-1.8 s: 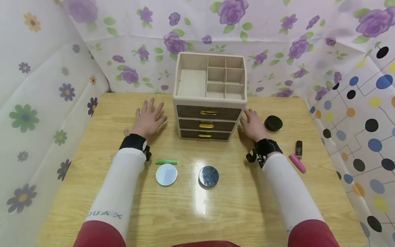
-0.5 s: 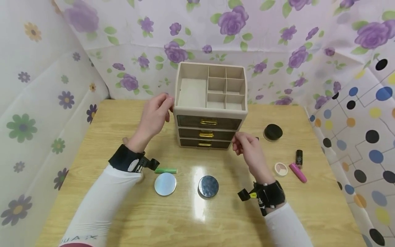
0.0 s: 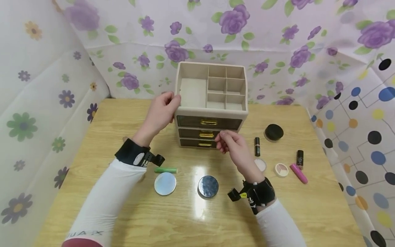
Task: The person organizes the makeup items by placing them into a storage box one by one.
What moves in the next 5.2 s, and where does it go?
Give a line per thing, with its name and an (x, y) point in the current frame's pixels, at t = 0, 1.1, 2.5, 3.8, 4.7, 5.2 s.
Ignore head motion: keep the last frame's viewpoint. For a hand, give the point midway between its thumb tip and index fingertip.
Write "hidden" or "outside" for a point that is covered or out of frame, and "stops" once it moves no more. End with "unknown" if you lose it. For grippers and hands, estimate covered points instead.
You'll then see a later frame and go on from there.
smoky transparent drawer with gold handle: (209, 123) (209, 123) (212, 115) (213, 115) (213, 116) (212, 120)
left hand: (176, 103) (180, 98) stops
right hand: (216, 136) (211, 121) (210, 116) (209, 116) (210, 119) (209, 125)

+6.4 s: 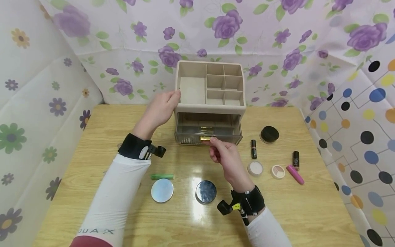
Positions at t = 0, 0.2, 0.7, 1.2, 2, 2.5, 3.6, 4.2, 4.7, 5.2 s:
right hand: (205, 142) (206, 144) (208, 151) (209, 154) (208, 155) (219, 157) (266, 133) (259, 130) stops

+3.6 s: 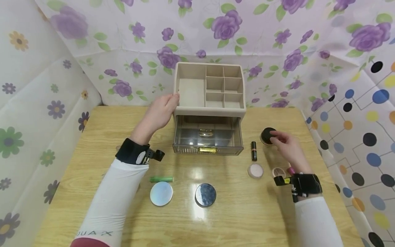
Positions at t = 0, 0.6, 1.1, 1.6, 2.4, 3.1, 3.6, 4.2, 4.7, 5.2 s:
round powder jar with black lid: (268, 136) (269, 136) (269, 136) (268, 136) (269, 136) (268, 137) (268, 137) (273, 132) (273, 130) (273, 127)
right hand: (266, 134) (260, 131) (259, 132) (259, 133) (258, 132) (257, 133) (258, 133) (262, 125) (263, 124) (264, 121)

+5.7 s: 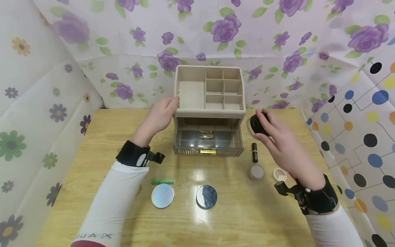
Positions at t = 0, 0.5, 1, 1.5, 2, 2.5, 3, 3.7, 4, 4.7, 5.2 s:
round powder jar with black lid: (259, 125) (234, 131) (217, 134) (217, 136) (219, 137) (221, 140) (222, 141) (226, 140) stops
right hand: (252, 123) (226, 132) (208, 137) (208, 139) (211, 140) (213, 141) (216, 139) (215, 137) (223, 134) (251, 141) (240, 155)

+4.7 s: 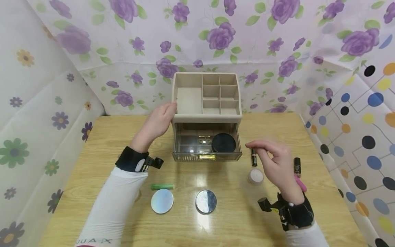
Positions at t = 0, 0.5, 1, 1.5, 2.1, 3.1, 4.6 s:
right hand: (248, 144) (238, 159) (221, 173) (207, 185) (197, 203) (196, 205) (198, 201)

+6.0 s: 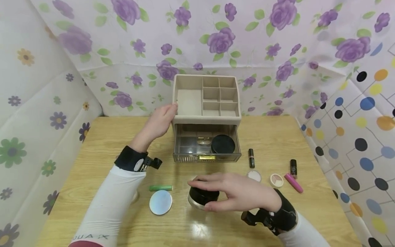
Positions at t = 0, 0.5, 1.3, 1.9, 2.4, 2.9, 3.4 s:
round powder jar with glossy dark lid: (204, 194) (208, 170) (197, 140) (190, 143) stops
right hand: (195, 194) (201, 168) (186, 139) (180, 141) (180, 141) (180, 141) (224, 107)

